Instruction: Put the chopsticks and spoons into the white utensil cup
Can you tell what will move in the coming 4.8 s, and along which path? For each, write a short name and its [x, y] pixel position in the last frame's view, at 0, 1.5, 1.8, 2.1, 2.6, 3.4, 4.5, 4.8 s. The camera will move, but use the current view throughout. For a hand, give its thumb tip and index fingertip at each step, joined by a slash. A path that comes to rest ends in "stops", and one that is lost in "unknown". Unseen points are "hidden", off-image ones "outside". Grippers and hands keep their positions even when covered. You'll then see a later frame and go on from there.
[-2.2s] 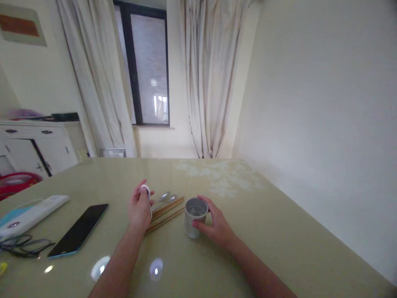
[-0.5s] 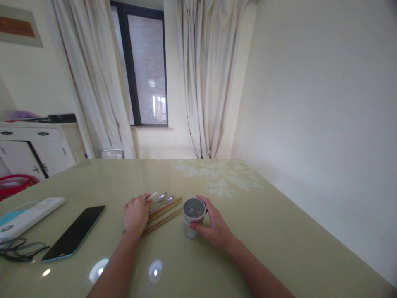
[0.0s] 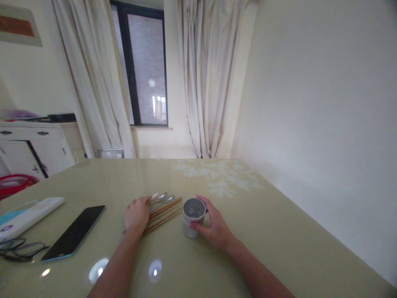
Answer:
white utensil cup: [194, 218] [192, 215] [190, 213] [187, 209] [172, 200] [171, 199] [205, 216] [203, 221]
left hand: [147, 199]/[150, 198] [164, 207]/[168, 206] [172, 208]/[181, 195] [191, 219]/[188, 196] [176, 206]/[171, 190] [176, 209]/[170, 193] [159, 208]/[158, 212] [168, 211]/[169, 214]
right hand: [190, 226]/[197, 197] [191, 221]/[196, 198] [191, 219]/[196, 198] [191, 218]/[194, 200] [197, 214]/[198, 197] [205, 201]/[208, 193] [206, 228]/[204, 203] [208, 238]/[201, 207]

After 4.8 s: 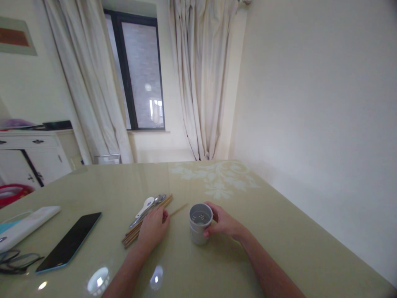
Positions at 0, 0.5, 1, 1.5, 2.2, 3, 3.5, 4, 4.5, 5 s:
wooden chopstick: [172, 214] [191, 207] [224, 184] [211, 200] [207, 198] stops
wooden chopstick: hidden hidden hidden [168, 212] [173, 217] [188, 208] [231, 197] [238, 197] [226, 193] [211, 198]
left hand: [166, 215]/[167, 218] [184, 216]/[192, 211] [161, 212]/[165, 207] [163, 214]/[165, 216] [170, 216]/[171, 220] [184, 213]/[190, 210] [157, 211]/[158, 210] [160, 214]/[161, 216] [165, 215]/[167, 216] [167, 215]/[169, 216]
right hand: [205, 240]/[198, 209] [211, 197]/[195, 206] [244, 184]/[234, 179] [225, 196]/[211, 193] [218, 199]/[205, 193] [218, 196]/[199, 198] [265, 186]/[242, 176] [277, 186]/[248, 174] [269, 187]/[243, 173] [234, 198]/[214, 185]

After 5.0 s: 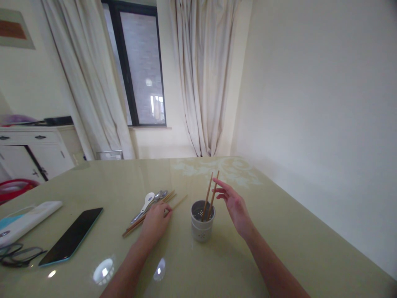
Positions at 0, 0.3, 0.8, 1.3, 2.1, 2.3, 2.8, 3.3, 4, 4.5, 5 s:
wooden chopstick: [172, 209] [172, 208] [188, 199] [204, 195] [234, 188] [227, 187] [213, 194] stops
wooden chopstick: hidden hidden hidden hidden hidden hidden [162, 211] [185, 200] [229, 187] [243, 188] [227, 193]
left hand: [168, 211]/[171, 211] [168, 211]/[170, 214] [184, 205]/[187, 203] [182, 205]/[185, 199] [159, 210]/[159, 209] [158, 210]/[158, 210] [159, 210]/[159, 213] [180, 205]/[182, 204] [162, 207]/[163, 203] [156, 209]/[156, 208] [156, 208]/[156, 209]
right hand: [238, 195]/[216, 181] [237, 193]/[218, 181] [226, 188]/[205, 195] [229, 188]/[212, 186] [266, 184]/[247, 172] [256, 188]/[237, 174] [233, 195]/[215, 184] [225, 188]/[208, 196] [261, 181]/[241, 173] [288, 184]/[261, 170] [262, 188]/[237, 176]

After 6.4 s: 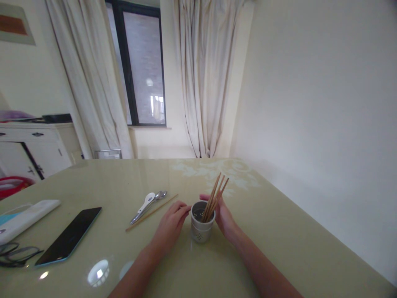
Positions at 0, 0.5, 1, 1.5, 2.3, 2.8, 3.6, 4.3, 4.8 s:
metal spoon: [161, 195] [161, 195] [161, 195] [161, 195] [161, 195] [161, 195] [161, 195] [176, 191] [204, 207]
wooden chopstick: [190, 208] [234, 189] [243, 193] [225, 196] [219, 199] [219, 199] [219, 199] hidden hidden
wooden chopstick: [152, 212] [164, 204] [166, 208] [166, 209] [191, 208] [228, 190] [232, 193] [218, 198] hidden
left hand: [188, 211]/[194, 210] [158, 208]/[162, 205] [160, 210]/[162, 211] [161, 210]/[163, 212] [187, 212]/[195, 210] [168, 203]/[171, 199] [150, 204]/[150, 206] [170, 199]/[172, 201] [188, 216]/[194, 212]
right hand: [218, 191]/[201, 197] [245, 183]/[250, 174] [259, 182]/[261, 177] [231, 188]/[233, 181] [204, 201]/[202, 202] [238, 184]/[234, 188] [240, 184]/[243, 177] [219, 193]/[219, 204] [213, 203]/[211, 202]

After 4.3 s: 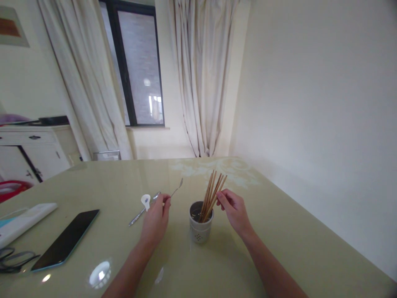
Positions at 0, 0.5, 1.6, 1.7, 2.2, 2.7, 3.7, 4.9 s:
white ceramic spoon: [146, 201] [146, 201] [146, 201] [146, 201] [151, 192] [204, 201] [213, 203] [202, 216]
metal spoon: [174, 191] [202, 207] [212, 200] [212, 199] stops
metal spoon: [144, 210] [144, 210] [144, 210] [144, 210] [144, 210] [144, 210] [144, 210] [155, 201]
left hand: [169, 200]/[170, 201] [186, 216]/[193, 212] [155, 205]/[153, 199] [151, 207]/[150, 203] [148, 203]/[156, 196] [188, 228]/[200, 216] [186, 212]/[193, 201] [152, 207]/[152, 206]
right hand: [217, 192]/[218, 203] [212, 202]/[209, 202] [212, 196]/[213, 196] [212, 195]/[212, 195] [217, 193]/[216, 192] [215, 204]/[211, 196] [224, 197]/[223, 194] [206, 206]/[203, 203]

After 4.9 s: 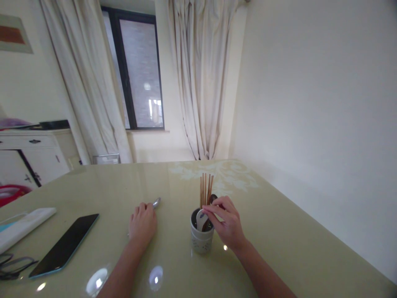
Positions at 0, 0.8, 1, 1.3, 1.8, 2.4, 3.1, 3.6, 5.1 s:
metal spoon: [154, 204] [181, 202] [196, 218] [198, 211] [211, 199] [218, 203] [196, 215] [194, 208] [192, 212]
left hand: [151, 211]/[151, 210] [175, 210]/[180, 205] [182, 225]/[193, 217] [185, 220]/[189, 207] [192, 221]/[198, 215] [193, 225]/[200, 220] [192, 223]/[193, 220] [191, 214]/[191, 211] [194, 209]/[195, 211]
right hand: [206, 209]/[202, 207] [207, 212]/[204, 204] [208, 217]/[203, 209] [220, 203]/[214, 200] [234, 194]/[230, 190] [240, 198]/[235, 194] [207, 209]/[202, 203] [221, 193]/[222, 190] [209, 198]/[204, 208]

